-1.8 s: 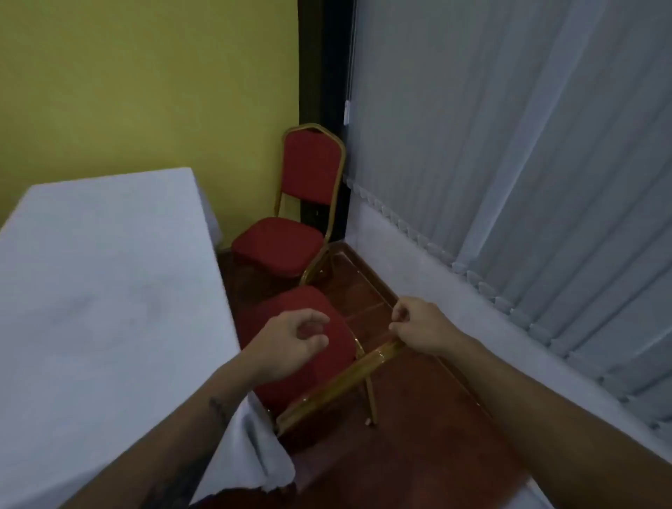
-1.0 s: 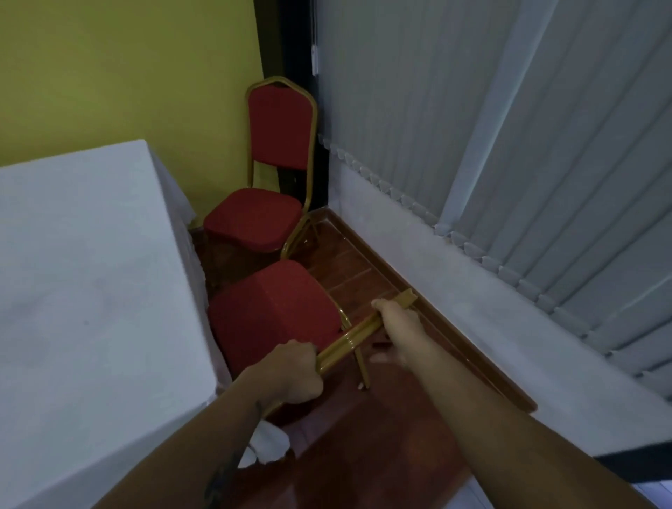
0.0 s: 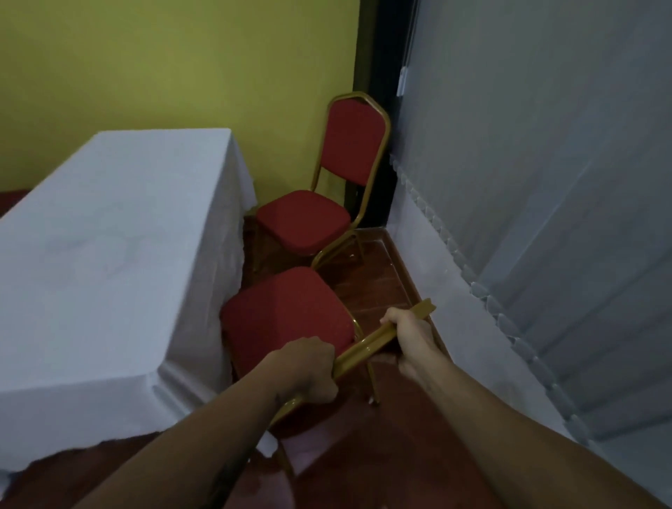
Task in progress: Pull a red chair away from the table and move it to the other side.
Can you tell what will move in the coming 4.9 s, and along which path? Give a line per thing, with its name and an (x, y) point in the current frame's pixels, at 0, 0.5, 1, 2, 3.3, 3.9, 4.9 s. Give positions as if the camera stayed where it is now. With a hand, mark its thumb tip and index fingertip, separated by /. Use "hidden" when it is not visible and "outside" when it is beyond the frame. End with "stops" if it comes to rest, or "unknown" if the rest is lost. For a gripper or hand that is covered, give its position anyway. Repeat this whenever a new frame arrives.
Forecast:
red chair with gold frame: (302, 331) (285, 338) (303, 323) (297, 309) (282, 274) (262, 278) (274, 252)
left hand: (331, 386)/(327, 374) (342, 387)/(329, 381) (357, 351)/(340, 350) (364, 303)/(349, 299) (344, 244)/(330, 245) (322, 245)/(311, 247) (324, 139)/(321, 142)
right hand: (380, 323)/(381, 326) (366, 310)/(367, 314) (368, 287)/(365, 289) (362, 232)/(360, 230) (329, 189)/(324, 181) (309, 189)/(305, 181) (342, 136)/(337, 134)

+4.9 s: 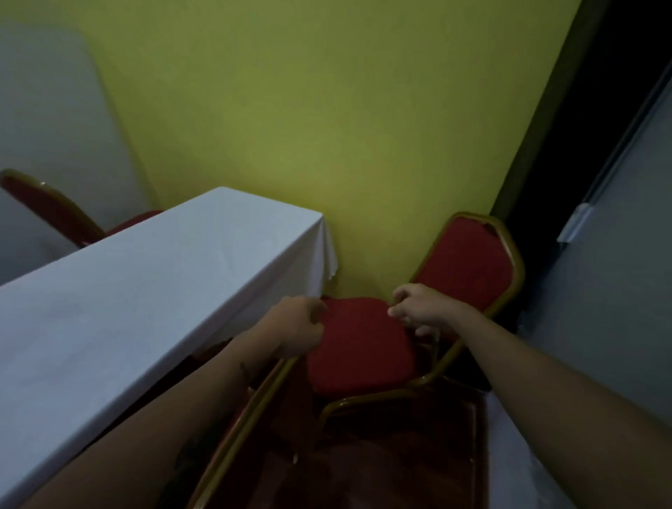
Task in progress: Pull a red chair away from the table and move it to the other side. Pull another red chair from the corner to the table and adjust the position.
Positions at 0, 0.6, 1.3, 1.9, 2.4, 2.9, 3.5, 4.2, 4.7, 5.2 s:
red chair with gold frame: (410, 331) (431, 320) (449, 326) (441, 328) (413, 314) (398, 303) (397, 301) (371, 310) (368, 319) (332, 305)
left hand: (323, 325)/(330, 318) (463, 242)/(466, 242) (510, 230)/(479, 222) (515, 246)/(476, 222) (489, 250)/(466, 229) (487, 285)/(452, 261) (476, 287)/(448, 265) (445, 308)/(418, 281) (437, 324)/(410, 295) (373, 312)/(363, 286)
right hand: (387, 309)/(390, 294) (518, 254)/(516, 249) (504, 262)/(504, 263) (497, 270)/(502, 274) (472, 286)/(467, 282) (485, 232)/(482, 232) (465, 244)/(465, 244) (433, 261)/(437, 259) (425, 273)/(429, 271) (374, 265)/(373, 269)

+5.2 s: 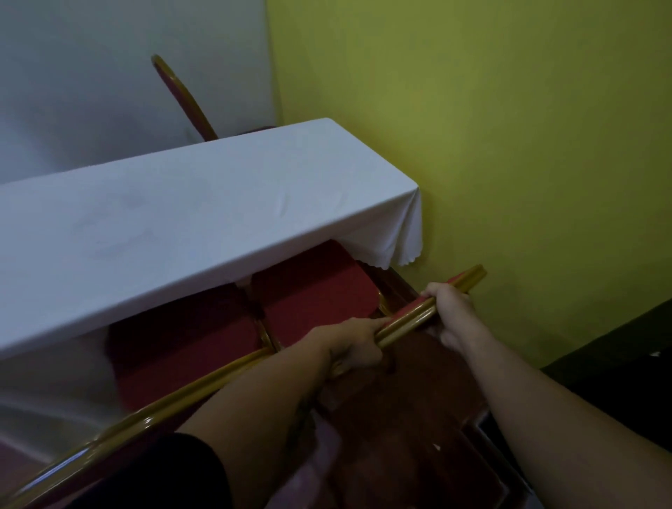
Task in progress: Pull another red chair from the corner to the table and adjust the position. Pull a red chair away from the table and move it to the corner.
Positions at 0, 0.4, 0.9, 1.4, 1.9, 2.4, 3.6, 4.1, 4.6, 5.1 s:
red chair with gold frame: (178, 383) (178, 383) (178, 383) (165, 387) (159, 378) (178, 379) stops
red chair with gold frame: (357, 310) (343, 294) (350, 279) (346, 281) (343, 279) (332, 265) stops
red chair with white legs: hidden outside outside outside outside outside outside outside outside (21, 178)
left hand: (379, 360)/(392, 314) (359, 321)/(375, 290) (359, 305)/(364, 281) (240, 360)/(238, 351) (272, 343)/(264, 329) outside outside outside outside outside
right hand: (419, 295)/(421, 295) (405, 271)/(411, 270) (401, 246)/(410, 249) (342, 281)/(345, 280) (314, 301)/(318, 314) (107, 322)/(106, 313) outside outside outside outside

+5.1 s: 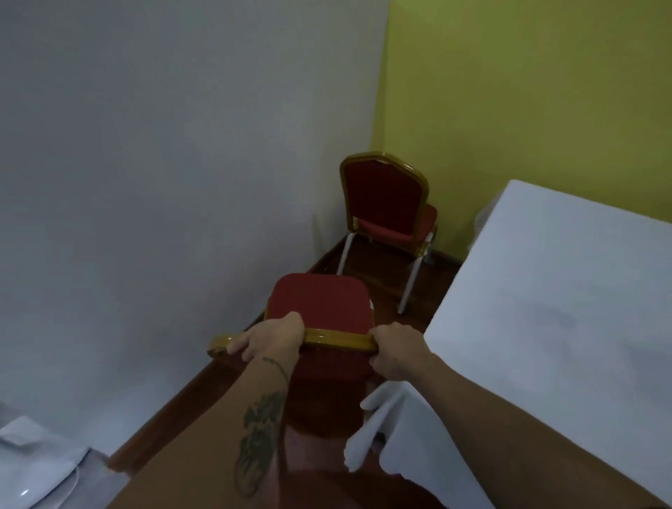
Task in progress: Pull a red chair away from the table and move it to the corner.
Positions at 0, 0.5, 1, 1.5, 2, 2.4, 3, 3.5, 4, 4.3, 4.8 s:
red chair with white legs: (320, 336) (328, 326) (342, 314) (343, 297) (338, 304) (344, 305) (337, 297) (340, 293) (364, 295) (374, 293) (381, 291)
left hand: (289, 321)/(260, 334) (269, 295)/(253, 297) (287, 258)/(281, 259) (297, 233)/(288, 234) (294, 227)/(304, 224) (305, 226)/(314, 215) (287, 224)/(294, 213) (298, 215)/(309, 203) (329, 212)/(331, 195) (344, 210)/(351, 195) (356, 209)/(355, 187)
right hand: (373, 359)/(373, 352) (311, 361)/(325, 354) (303, 326)/(314, 313) (293, 288)/(307, 280) (265, 276)/(292, 278) (271, 272)/(298, 275) (263, 264)/(283, 266) (269, 247)/(295, 248) (302, 243)/(325, 247) (317, 243)/(338, 247) (317, 235)/(346, 245)

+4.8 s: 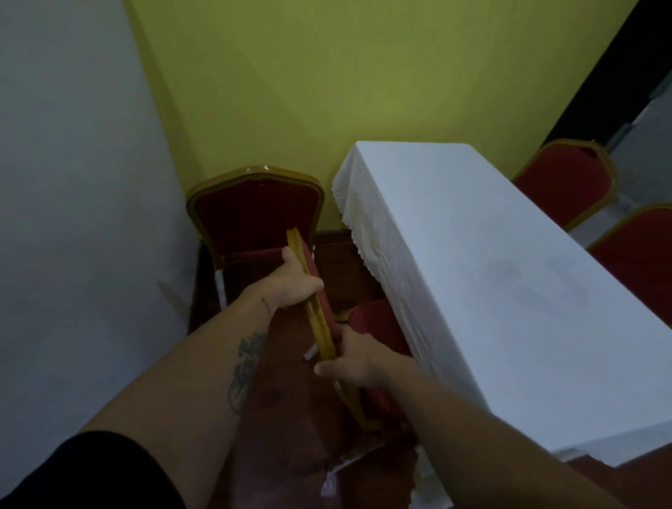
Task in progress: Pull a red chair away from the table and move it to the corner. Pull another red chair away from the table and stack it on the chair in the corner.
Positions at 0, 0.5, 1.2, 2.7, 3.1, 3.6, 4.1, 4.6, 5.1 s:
red chair with white legs: (346, 336) (332, 315) stops
red chair with white legs: (255, 226) (255, 226) (263, 217) (270, 215) (262, 215) (258, 221) (267, 212) (294, 204) (310, 195)
left hand: (323, 283)/(281, 245) (268, 208)/(268, 213) (230, 189)/(227, 182) (237, 162)/(220, 177) (219, 173)/(199, 176) (197, 171)/(193, 172) (209, 164)/(203, 156) (252, 157)/(250, 154) (277, 147)/(270, 142)
right hand: (309, 367)/(330, 336) (331, 231)/(335, 222) (290, 185)/(294, 167) (268, 208)/(277, 205) (244, 210)/(250, 199) (198, 208)/(218, 201) (204, 199)/(219, 187) (243, 188)/(258, 179) (269, 182)/(281, 177)

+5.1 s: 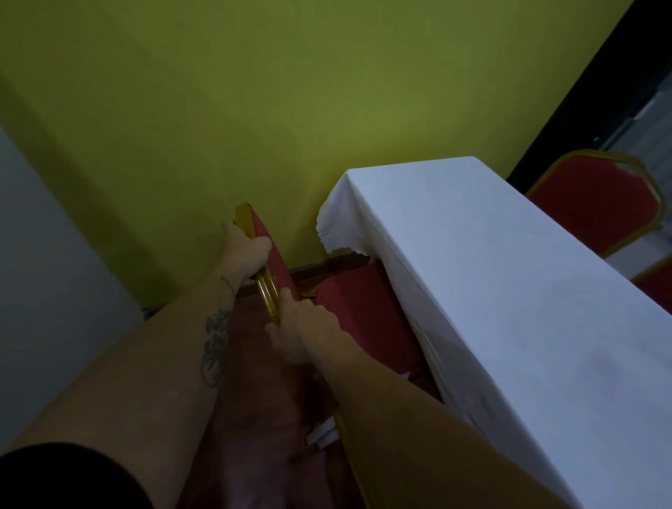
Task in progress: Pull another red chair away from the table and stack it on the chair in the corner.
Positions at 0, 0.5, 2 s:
red chair with white legs: (355, 462) (355, 462) outside
red chair with white legs: (326, 304) (324, 329) (416, 445)
left hand: (264, 241)/(248, 230) (272, 287)/(246, 241) outside/(401, 493)
right hand: (267, 323)/(283, 299) (306, 393)/(315, 350) outside

